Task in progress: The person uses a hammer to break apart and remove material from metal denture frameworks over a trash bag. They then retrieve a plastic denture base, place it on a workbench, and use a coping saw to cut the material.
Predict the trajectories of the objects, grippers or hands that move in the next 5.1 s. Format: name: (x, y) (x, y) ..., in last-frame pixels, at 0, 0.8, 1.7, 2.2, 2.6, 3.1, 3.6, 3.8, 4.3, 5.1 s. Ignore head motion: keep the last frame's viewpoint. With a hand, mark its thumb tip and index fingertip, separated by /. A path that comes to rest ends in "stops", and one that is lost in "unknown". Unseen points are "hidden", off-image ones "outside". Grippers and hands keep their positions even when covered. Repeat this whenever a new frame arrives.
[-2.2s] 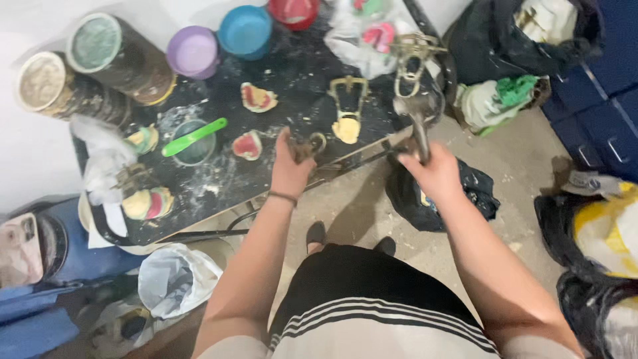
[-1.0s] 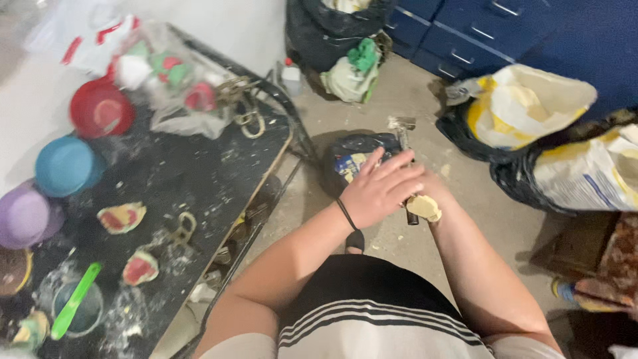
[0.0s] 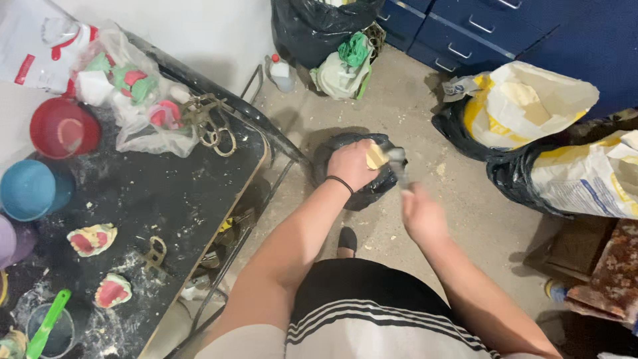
metal hammer: (402, 177) (426, 166) (184, 231) (168, 195) (179, 208) stops
small brass articulator arm: (154, 255) (154, 255) (154, 255) (154, 255) (159, 244) (154, 241) (176, 300) (181, 290) (166, 323) (169, 313)
brass articulator base frame: (373, 157) (343, 143) (233, 281) (171, 300) (171, 277) (255, 258) (228, 309) (227, 314) (246, 309) (230, 315)
left hand: (378, 170)/(370, 146) (362, 145)/(350, 139) (226, 284)/(228, 258) (155, 308)/(159, 288) (177, 271)/(164, 249) (151, 251)/(140, 249) (168, 305)/(166, 292) (172, 292)/(167, 279) (160, 321)/(155, 310) (170, 314)/(169, 298)
right hand: (404, 195)/(403, 197) (429, 179)/(418, 190) (204, 269)/(217, 255) (203, 206)/(186, 192) (172, 283)/(180, 282) (253, 253)/(260, 256) (230, 265)/(209, 272) (243, 280)/(219, 274) (248, 270)/(239, 280) (219, 288)/(210, 269)

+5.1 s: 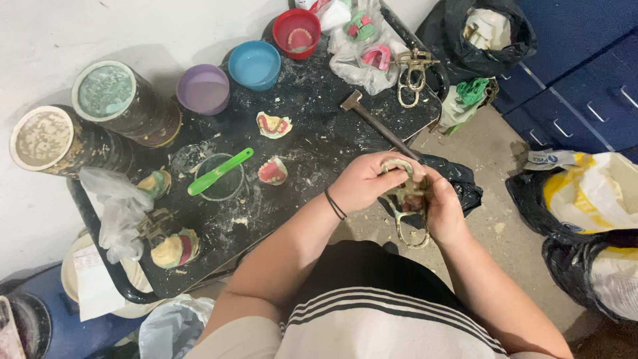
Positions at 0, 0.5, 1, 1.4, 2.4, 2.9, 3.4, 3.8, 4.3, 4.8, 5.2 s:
small brass articulator arm: (404, 177) (387, 180) (407, 170) (431, 105) (420, 87) (425, 88) stops
brass articulator base frame: (411, 215) (395, 220) (406, 185) (426, 113) (416, 96) stops
upper dental cast with pink wax palate: (272, 172) (272, 172) (272, 172) (272, 172) (272, 172) (272, 172) (275, 171) (282, 187) (223, 329) outside outside
lower dental cast with red wax and yellow center: (273, 125) (273, 125) (273, 125) (273, 125) (273, 125) (273, 125) (269, 126) (287, 139) (217, 281) outside outside
left hand: (412, 175)/(420, 161) (393, 171)/(405, 163) (365, 206)/(393, 189) (344, 200)/(351, 192) (342, 197)/(345, 189) (312, 199)/(313, 204) (294, 186)/(258, 160) (298, 196)/(268, 174) (248, 321)/(209, 326) outside outside
right hand: (441, 178)/(408, 172) (433, 180)/(402, 200) (436, 157)/(431, 158) (458, 114)/(453, 117) (448, 79)/(445, 81) (412, 90)/(411, 92) (280, 142)/(274, 125) (302, 157)/(298, 141) (245, 277)/(232, 268) outside outside

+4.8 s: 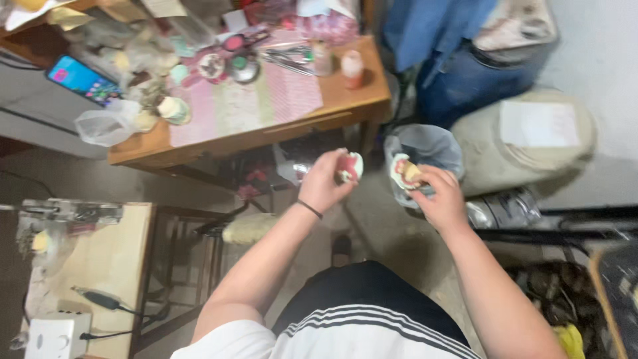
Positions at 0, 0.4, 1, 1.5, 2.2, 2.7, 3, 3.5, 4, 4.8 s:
upper dental cast with pink wax palate: (349, 167) (290, 105) (286, 100) (286, 100) (286, 100) hidden hidden hidden hidden hidden
lower dental cast with red wax and yellow center: (406, 172) (321, 100) (321, 90) (321, 90) (321, 90) hidden hidden hidden hidden hidden
small brass articulator arm: (158, 98) (158, 98) (158, 98) (157, 96) (518, 262) outside outside outside outside outside
brass articulator base frame: (152, 96) (152, 96) (152, 96) (151, 95) (523, 257) outside outside outside outside outside
small green dental cast with pink palate: (174, 111) (174, 111) (174, 111) (179, 108) (488, 284) outside outside outside outside outside
left hand: (352, 185)/(345, 152) (300, 118)/(283, 99) (235, 128)/(212, 120) (193, 117)/(162, 91) (473, 307)/(505, 270) outside outside outside outside outside
right hand: (410, 191)/(415, 180) (329, 116)/(328, 106) (309, 135)/(307, 131) (334, 161)/(332, 158) (542, 270)/(531, 259) outside outside outside outside outside

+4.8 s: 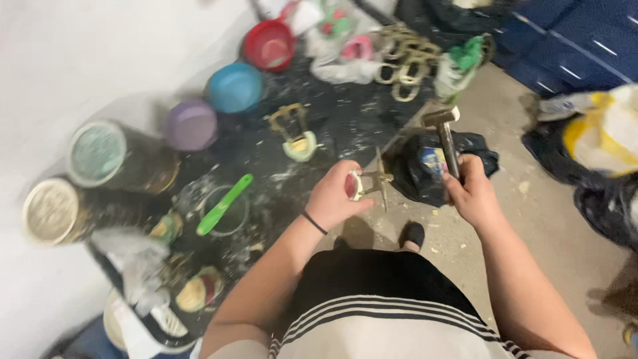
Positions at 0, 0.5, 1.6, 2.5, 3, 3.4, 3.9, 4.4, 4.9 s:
metal hammer: (448, 145) (560, 179) (599, 157) (632, 135) (627, 124) (585, 127) (555, 122) (601, 148) (583, 154)
small brass articulator arm: (376, 179) (527, 156) (555, 138) (573, 148) (576, 138) (535, 144) (507, 139) (567, 133) (548, 137)
small green dental cast with pink palate: (353, 185) (496, 154) (529, 139) (549, 144) (517, 116) (397, 162) (337, 184) (285, 204) (285, 204)
left hand: (376, 203)/(359, 171) (479, 160)/(493, 143) (517, 139)/(527, 123) (533, 147)/(555, 133) (503, 92)/(521, 106) (411, 177)/(390, 149) (313, 194)/(276, 183) (575, 160)/(556, 133) (533, 143)/(534, 118)
right hand: (443, 177)/(454, 167) (576, 203)/(563, 210) (614, 182)/(611, 185) (594, 152)/(607, 152) (587, 136)/(608, 141) (549, 137)/(569, 143) (523, 138)/(539, 137) (564, 143)/(577, 151) (585, 170)/(589, 170)

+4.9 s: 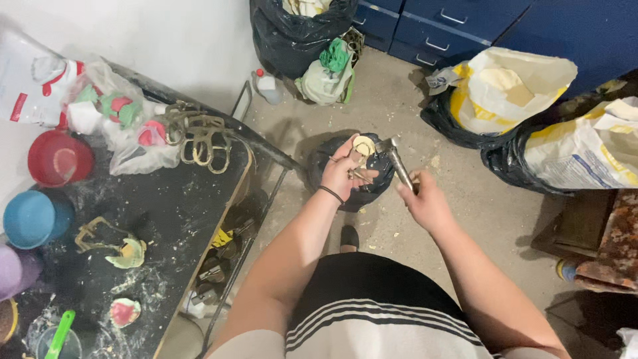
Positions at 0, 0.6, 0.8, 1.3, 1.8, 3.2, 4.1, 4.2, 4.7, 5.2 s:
metal hammer: (400, 168) (387, 166) (400, 157) (411, 150) (398, 153) (253, 193) (169, 153) (200, 160) (332, 177) (393, 197)
small brass articulator arm: (361, 163) (366, 164) (362, 165) (358, 162) (360, 161) (224, 255) (159, 266) (158, 267) (151, 276) (151, 276)
brass articulator base frame: (104, 238) (104, 238) (104, 238) (104, 238) (104, 238) (104, 238) (151, 212) (169, 220) (290, 201) (340, 190)
green horseshoe-shaped dental cast: (128, 255) (128, 255) (128, 255) (128, 255) (128, 255) (128, 255) (155, 236) (171, 243) (276, 213) (318, 190)
left hand: (358, 166)/(357, 137) (366, 160)/(366, 136) (361, 162)/(361, 138) (357, 157)/(356, 141) (358, 155)/(361, 139) (215, 271)/(210, 256) (150, 291)/(117, 278) (170, 283)/(121, 261) (288, 225)/(267, 198) (316, 205)/(308, 180)
right hand: (400, 186)/(408, 182) (395, 179)/(395, 188) (404, 176)/(401, 177) (415, 163)/(409, 173) (403, 169)/(398, 175) (256, 221)/(269, 212) (173, 192)/(179, 188) (190, 200)/(199, 197) (308, 206)/(318, 207) (385, 217)/(397, 204)

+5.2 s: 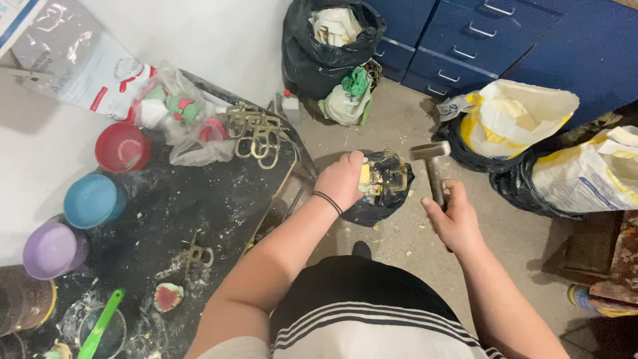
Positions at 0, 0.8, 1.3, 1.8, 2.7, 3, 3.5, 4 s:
metal hammer: (436, 182) (490, 179) (457, 167) (464, 157) (421, 171) (442, 161) (461, 159) (430, 154)
brass articulator base frame: (387, 176) (402, 175) (419, 173) (426, 169) (393, 175) (400, 155) stops
green horseshoe-shaped dental cast: (364, 177) (380, 177) (395, 174) (305, 175) (216, 207) stops
left hand: (361, 192)/(356, 168) (372, 190)/(372, 166) (402, 195)/(395, 158) (320, 188)/(293, 162) (412, 198)/(388, 149) (416, 169)/(396, 129) (406, 166)/(395, 147) (405, 164)/(396, 146)
right hand: (428, 201)/(439, 190) (486, 195)/(483, 192) (427, 188)/(445, 185) (440, 169)/(454, 166) (407, 174)/(409, 170) (443, 169)/(436, 174) (459, 175)/(455, 171) (437, 174)/(439, 169)

